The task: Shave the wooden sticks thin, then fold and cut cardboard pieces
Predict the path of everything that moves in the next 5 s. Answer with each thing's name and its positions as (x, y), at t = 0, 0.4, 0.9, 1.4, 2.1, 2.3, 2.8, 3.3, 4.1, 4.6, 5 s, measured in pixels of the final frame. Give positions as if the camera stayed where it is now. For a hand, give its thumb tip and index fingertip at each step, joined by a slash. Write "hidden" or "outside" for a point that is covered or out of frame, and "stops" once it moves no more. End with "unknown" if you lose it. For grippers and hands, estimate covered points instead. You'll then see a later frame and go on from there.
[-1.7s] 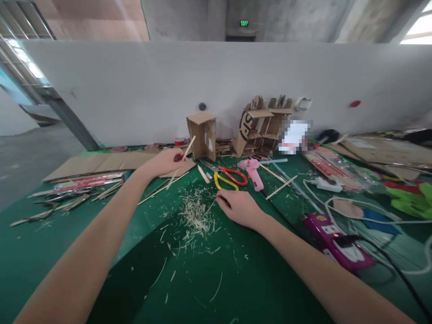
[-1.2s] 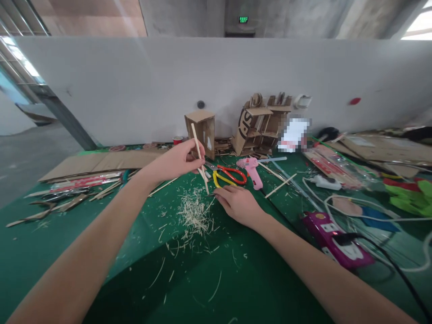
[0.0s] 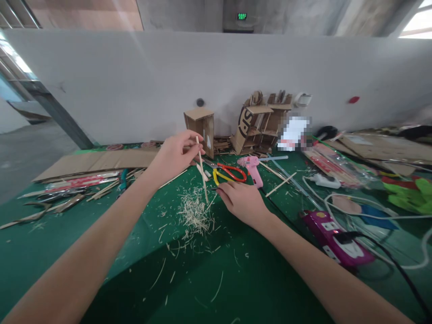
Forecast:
small craft knife: (217, 187) (215, 183) (214, 178) (214, 188) (213, 204) (214, 203) (210, 178) (209, 179) (212, 188) (212, 206) (212, 206)
left hand: (204, 146)/(205, 145) (206, 150)/(208, 152) (209, 151)/(209, 153) (208, 151)/(209, 153) (210, 152)/(211, 154) (207, 151)/(209, 152) (202, 156)/(205, 150) (203, 156)/(207, 150) (205, 154)/(207, 150) stops
right hand: (220, 191)/(220, 190) (218, 183)/(222, 184) (216, 179)/(221, 181) (215, 189)/(221, 190) (218, 207)/(222, 208) (218, 204)/(223, 204) (215, 177)/(219, 181) (226, 184)/(215, 178) (229, 195)/(217, 190) (228, 211)/(219, 208) (228, 214)/(218, 210)

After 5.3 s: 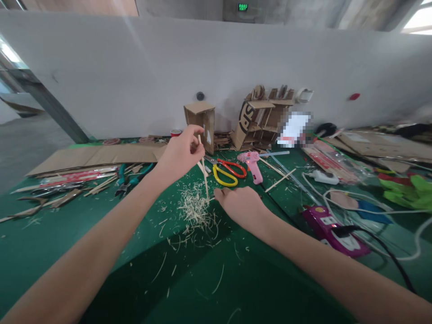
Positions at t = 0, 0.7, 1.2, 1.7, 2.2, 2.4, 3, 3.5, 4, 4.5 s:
small craft knife: (213, 198) (210, 170) (210, 171) (213, 193) (211, 200) (212, 182) (209, 174) (211, 191) (211, 201) (212, 198)
right hand: (232, 200)/(222, 196) (223, 173)/(211, 166) (226, 175)/(214, 169) (225, 196)/(218, 193) (226, 202)/(220, 200) (219, 184)/(219, 182) (226, 180)/(213, 174) (225, 195)/(217, 193) (228, 207)/(218, 203) (219, 196)/(219, 196)

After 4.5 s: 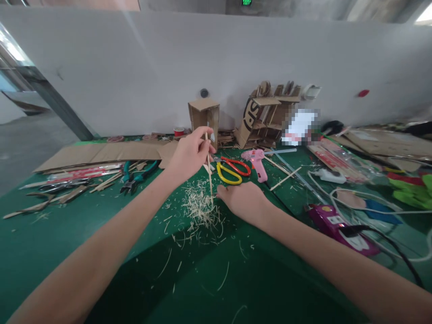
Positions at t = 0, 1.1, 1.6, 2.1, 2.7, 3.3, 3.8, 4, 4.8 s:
small craft knife: (216, 195) (215, 189) (215, 194) (214, 168) (215, 183) (214, 201) (215, 170) (213, 171) (215, 191)
right hand: (224, 194)/(223, 193) (225, 193)/(220, 190) (222, 194)/(223, 193) (227, 173)/(218, 166) (218, 184)/(221, 182) (223, 203)/(221, 201) (226, 174)/(217, 168) (230, 177)/(217, 169) (218, 191)/(222, 191)

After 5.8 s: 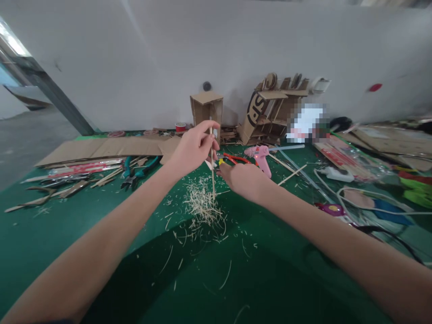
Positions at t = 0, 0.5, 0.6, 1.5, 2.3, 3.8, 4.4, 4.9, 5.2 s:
small craft knife: (219, 172) (216, 196) (218, 194) (218, 184) (218, 191) (218, 196) (221, 190) (219, 193) (218, 193)
right hand: (220, 175)/(225, 171) (219, 193)/(226, 194) (220, 196)/(227, 197) (220, 187)/(227, 189) (224, 191)/(229, 193) (222, 197)/(227, 199) (225, 194)/(228, 194) stops

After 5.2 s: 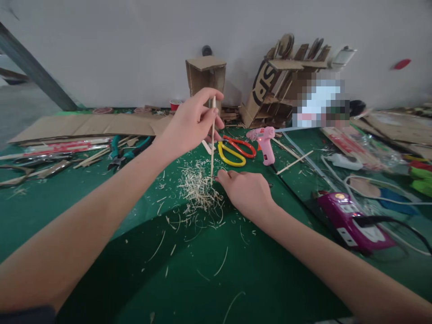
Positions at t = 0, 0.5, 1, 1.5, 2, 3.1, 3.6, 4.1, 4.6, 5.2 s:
right hand: (223, 180)/(226, 181) (225, 185)/(224, 183) (222, 187)/(222, 184) (218, 177)/(227, 177) (216, 179)/(226, 179) (218, 184)/(228, 185) (217, 179)/(227, 180) (220, 185)/(225, 187) (217, 178)/(226, 181) (229, 189)/(222, 190)

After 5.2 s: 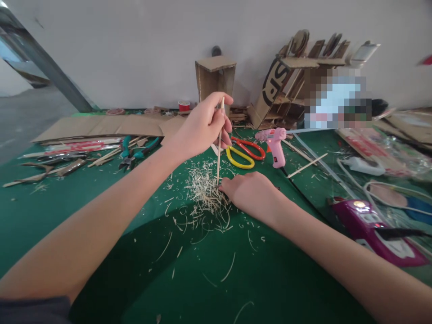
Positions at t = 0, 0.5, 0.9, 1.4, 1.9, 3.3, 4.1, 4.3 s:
left hand: (226, 113)/(235, 104) (225, 114)/(235, 107) (226, 114)/(235, 106) (226, 114)/(234, 107) (226, 114)/(233, 108) (235, 115)/(242, 102) (232, 112)/(238, 99) (233, 110)/(239, 97)
right hand: (237, 191)/(230, 192) (224, 181)/(234, 183) (224, 182)/(234, 184) (224, 183)/(234, 185) (222, 186)/(232, 189) (235, 191)/(229, 194) (223, 180)/(232, 181) (224, 178)/(233, 180)

